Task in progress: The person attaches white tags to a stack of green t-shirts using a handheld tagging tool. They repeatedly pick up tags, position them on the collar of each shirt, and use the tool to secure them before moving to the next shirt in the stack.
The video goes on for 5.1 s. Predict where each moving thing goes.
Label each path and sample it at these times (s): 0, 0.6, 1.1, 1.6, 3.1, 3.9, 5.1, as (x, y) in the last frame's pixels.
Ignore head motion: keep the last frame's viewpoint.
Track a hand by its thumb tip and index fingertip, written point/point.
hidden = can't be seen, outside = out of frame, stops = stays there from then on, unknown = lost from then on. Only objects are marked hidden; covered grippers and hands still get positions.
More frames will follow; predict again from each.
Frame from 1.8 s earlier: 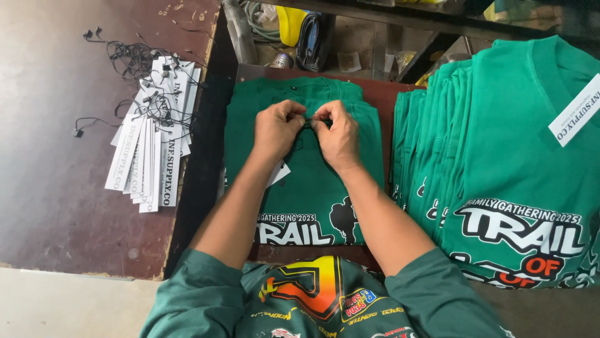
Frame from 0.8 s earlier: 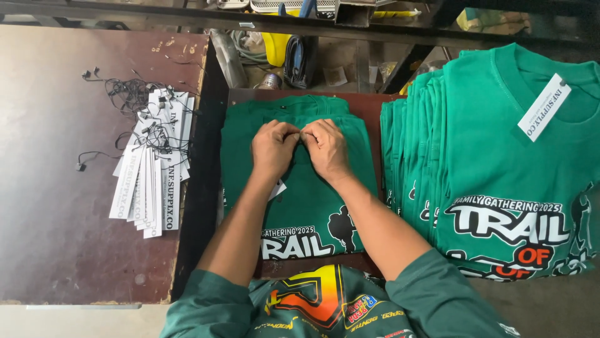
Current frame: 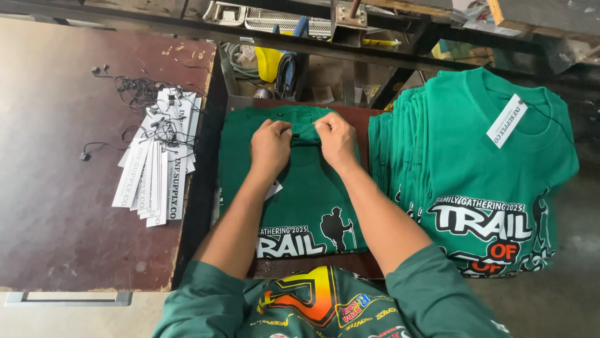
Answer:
white hang tag with black string: (274, 189) (293, 174) (316, 149) (300, 157) (300, 164) stops
left hand: (288, 133)/(288, 129) (296, 133)/(297, 136) (299, 116)/(298, 114) (278, 135)/(265, 133) (337, 212)/(352, 186) (334, 218)/(351, 194) (280, 248)/(292, 220)
right hand: (320, 124)/(317, 126) (390, 140)/(383, 141) (395, 148)/(388, 153) (383, 160)/(380, 165) (365, 196)/(367, 203) (356, 181)/(352, 165) (339, 170)/(339, 152)

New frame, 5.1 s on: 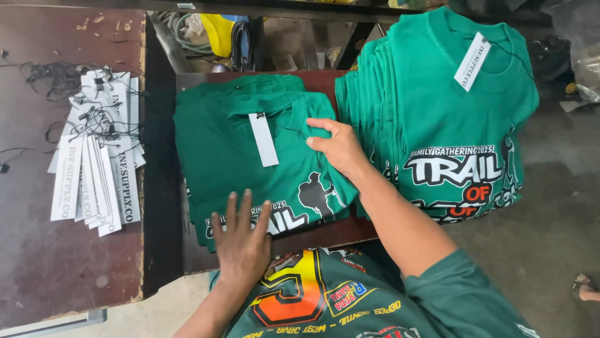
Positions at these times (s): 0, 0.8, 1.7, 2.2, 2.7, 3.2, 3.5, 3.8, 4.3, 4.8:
green printed t-shirt: (267, 164) outside (502, 119) (468, 100) (431, 118) stops
white hang tag with black string: (263, 139) outside (496, 79) stops
white hang tag with black string: hidden hidden hidden hidden hidden hidden (75, 189) (78, 184) (21, 165) outside
left hand: (260, 232)/(268, 203) (591, 113)/(592, 84) (486, 98)/(474, 42) (404, 120)/(387, 68) (123, 137)/(106, 137) (64, 139)/(51, 148) (74, 165)/(56, 152) (79, 156)/(58, 129) (23, 137)/(21, 133) outside

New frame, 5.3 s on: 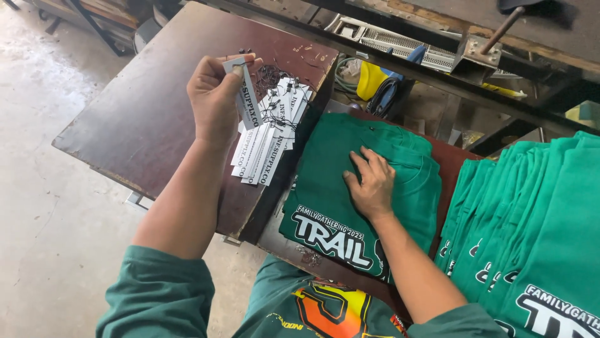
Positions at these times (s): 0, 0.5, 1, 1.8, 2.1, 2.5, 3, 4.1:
white hang tag with black string: (245, 94) (239, 98) (242, 93) (344, 181) (340, 208) (339, 203) (344, 152) (330, 158)
left hand: (238, 68)/(229, 77) (240, 73)/(227, 76) (238, 63)/(230, 68) (356, 159)/(361, 152) (351, 196)/(358, 185) (354, 190)/(359, 180) (339, 150)/(341, 131) (382, 179)/(387, 173)
right hand: (346, 172)/(352, 154) (346, 171)/(352, 154) (347, 171)/(353, 154) (375, 167)/(375, 152) (384, 179)/(383, 164) (366, 178)/(364, 180) (419, 163)/(415, 164) (388, 172)/(388, 178)

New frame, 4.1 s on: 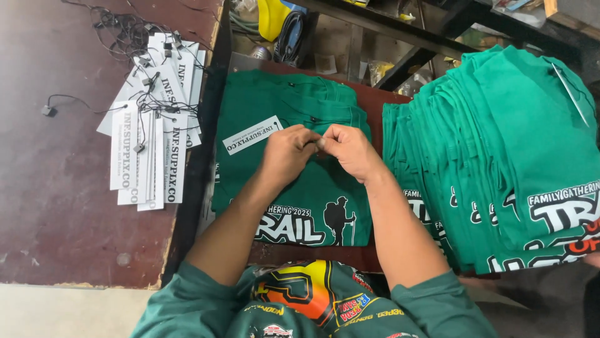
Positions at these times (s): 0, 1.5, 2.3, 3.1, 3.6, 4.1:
white hang tag with black string: (252, 135) (250, 150) stops
left hand: (316, 145)/(319, 139) (305, 114)/(300, 112) (311, 121)/(307, 121) stops
right hand: (322, 140)/(324, 147) (319, 131)/(322, 124) (329, 118)/(331, 121) (328, 120)/(329, 124) (326, 121)/(329, 124) (325, 124)/(331, 125)

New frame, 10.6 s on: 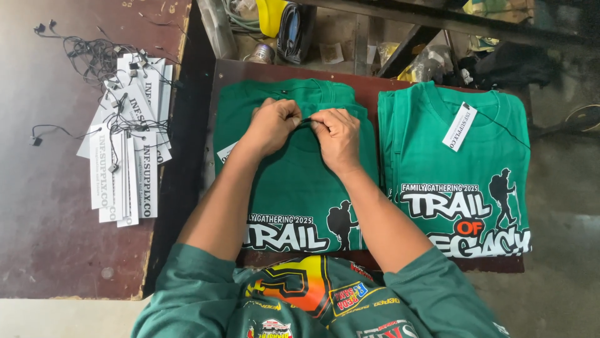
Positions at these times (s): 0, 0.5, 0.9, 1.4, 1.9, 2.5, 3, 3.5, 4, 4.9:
white hang tag with black string: (230, 152) (233, 152) (234, 152) (234, 152) (236, 151) (232, 153) (236, 158) (236, 157) (237, 159) (240, 161)
left hand: (298, 121)/(295, 123) (298, 119)/(295, 121) (301, 122)/(298, 122) (297, 121)/(297, 118) (301, 118)/(297, 117) (294, 117)/(294, 113) (294, 117)/(297, 102) (298, 120)/(290, 120) (298, 125)/(293, 123) (300, 123)/(298, 122)

